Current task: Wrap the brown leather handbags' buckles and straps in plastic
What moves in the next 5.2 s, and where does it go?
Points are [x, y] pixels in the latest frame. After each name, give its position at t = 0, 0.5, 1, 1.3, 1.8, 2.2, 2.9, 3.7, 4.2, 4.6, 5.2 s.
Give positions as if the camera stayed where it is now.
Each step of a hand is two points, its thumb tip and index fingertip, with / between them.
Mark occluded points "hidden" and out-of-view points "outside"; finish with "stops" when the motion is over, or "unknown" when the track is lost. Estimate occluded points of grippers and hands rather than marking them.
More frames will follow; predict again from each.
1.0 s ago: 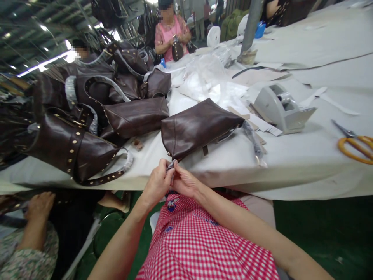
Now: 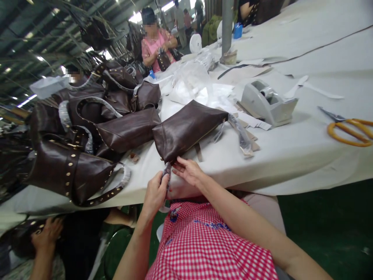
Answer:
brown leather handbag with plastic-wrapped studded strap: [188, 129] [184, 130] [196, 134] [193, 129] [179, 126] [179, 127] [167, 137] [173, 133] [168, 142] [178, 132] [176, 127]
left hand: [169, 175]/[168, 182] [168, 173]/[166, 180] [162, 163]/[164, 170] [161, 163]/[163, 171] [166, 161]/[167, 166] [153, 232]/[155, 232] outside [115, 255]/[125, 227] [213, 213]/[219, 213] [271, 200]/[236, 198] [258, 173]/[256, 177]
right hand: [174, 159]/[178, 160] [182, 144]/[184, 144] [178, 154]/[181, 157] [172, 149]/[173, 154] [163, 158]/[164, 164] [168, 160]/[165, 160] [176, 155]/[171, 156] [170, 160]/[167, 161] unknown

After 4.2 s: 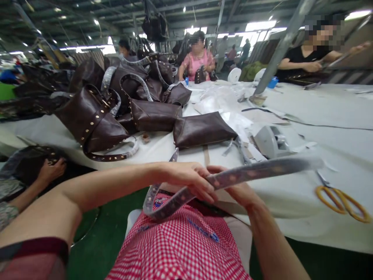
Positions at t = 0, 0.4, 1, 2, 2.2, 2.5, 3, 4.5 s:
brown leather handbag with plastic-wrapped studded strap: [203, 131] [211, 128] [207, 125] [195, 120] [195, 121] [194, 121] [200, 123] [199, 125]
left hand: [217, 192]/[219, 196] [261, 202]/[234, 193] [260, 179]/[255, 184] [242, 136]/[242, 142] [239, 142]/[233, 148] [231, 149]/[228, 147] [229, 167]/[226, 168] [234, 163]/[231, 161]

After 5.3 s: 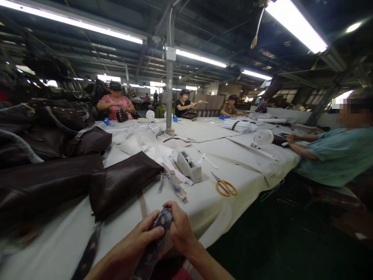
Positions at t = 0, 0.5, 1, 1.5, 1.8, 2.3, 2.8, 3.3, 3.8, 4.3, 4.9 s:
left hand: [169, 224]/[168, 218] [173, 224]/[172, 223] [172, 216]/[171, 217] [172, 220]/[175, 213] [173, 217]/[174, 216] [174, 221]/[175, 218] [180, 214]/[180, 213] [173, 222]/[174, 222] [173, 221]/[173, 220] [167, 211]/[167, 216] [158, 210]/[164, 204]
right hand: [171, 219]/[164, 206] [172, 217]/[165, 214] [168, 211]/[166, 204] [174, 209]/[172, 202] [172, 213]/[168, 203] [175, 210]/[173, 203] [175, 209]/[169, 210] [175, 212]/[172, 204] [174, 209]/[172, 202] [166, 206]/[160, 201] [162, 200]/[161, 195]

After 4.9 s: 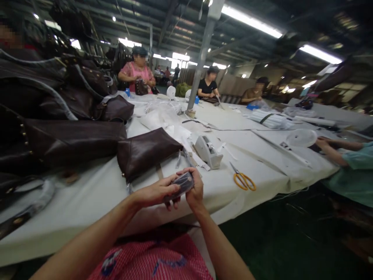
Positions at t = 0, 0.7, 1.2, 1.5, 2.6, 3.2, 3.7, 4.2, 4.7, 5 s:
brown leather handbag with plastic-wrapped studded strap: [146, 152] [146, 153] [147, 156] [146, 156] [154, 151] [155, 151] [151, 149] [149, 148] [151, 150] [151, 151]
left hand: [181, 188]/[184, 183] [184, 194]/[181, 198] [180, 197]/[183, 198] [182, 194]/[181, 198] [175, 185]/[173, 192] [170, 185]/[167, 190] [148, 181]/[151, 184] [160, 174]/[154, 177] [167, 173]/[161, 176] [164, 171]/[160, 174]
right hand: [183, 179]/[182, 174] [185, 187]/[178, 184] [183, 190]/[185, 185] [182, 192]/[179, 183] [177, 179]/[178, 176] [176, 188]/[171, 170] [187, 157]/[188, 155] [178, 160]/[183, 163] stops

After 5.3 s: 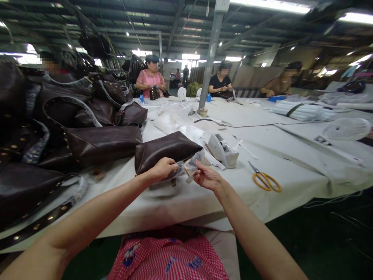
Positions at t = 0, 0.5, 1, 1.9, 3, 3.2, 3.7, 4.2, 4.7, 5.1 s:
left hand: [180, 167]/[176, 170] [182, 168]/[174, 171] [185, 170]/[176, 172] [184, 169]/[179, 173] [186, 169]/[182, 173] [186, 168]/[182, 173] [186, 166]/[186, 171] [188, 168]/[187, 172] stops
right hand: [193, 160]/[195, 164] [186, 164]/[186, 171] [189, 169]/[190, 173] [194, 169]/[193, 174] [195, 170]/[193, 173] [195, 168]/[193, 172] [197, 165]/[198, 166] [193, 169]/[198, 172] [189, 169]/[195, 175] [187, 171]/[190, 174]

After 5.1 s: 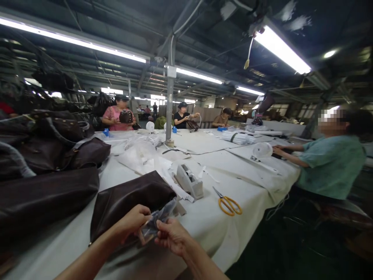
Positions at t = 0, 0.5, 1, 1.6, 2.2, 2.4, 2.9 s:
brown leather handbag with plastic-wrapped studded strap: [129, 202] [129, 201] [130, 200] [129, 202] [130, 202] [138, 196] [140, 192]
left hand: [154, 218]/[151, 223] [148, 220]/[149, 222] [151, 219]/[149, 225] [156, 227]/[148, 230] [153, 221]/[149, 225] [156, 218]/[150, 224] [154, 209]/[151, 214]
right hand: [153, 218]/[158, 222] [152, 220]/[156, 222] [153, 221]/[156, 222] [150, 225]/[155, 224] [158, 218]/[156, 222] [155, 217]/[157, 219] [156, 210]/[159, 212]

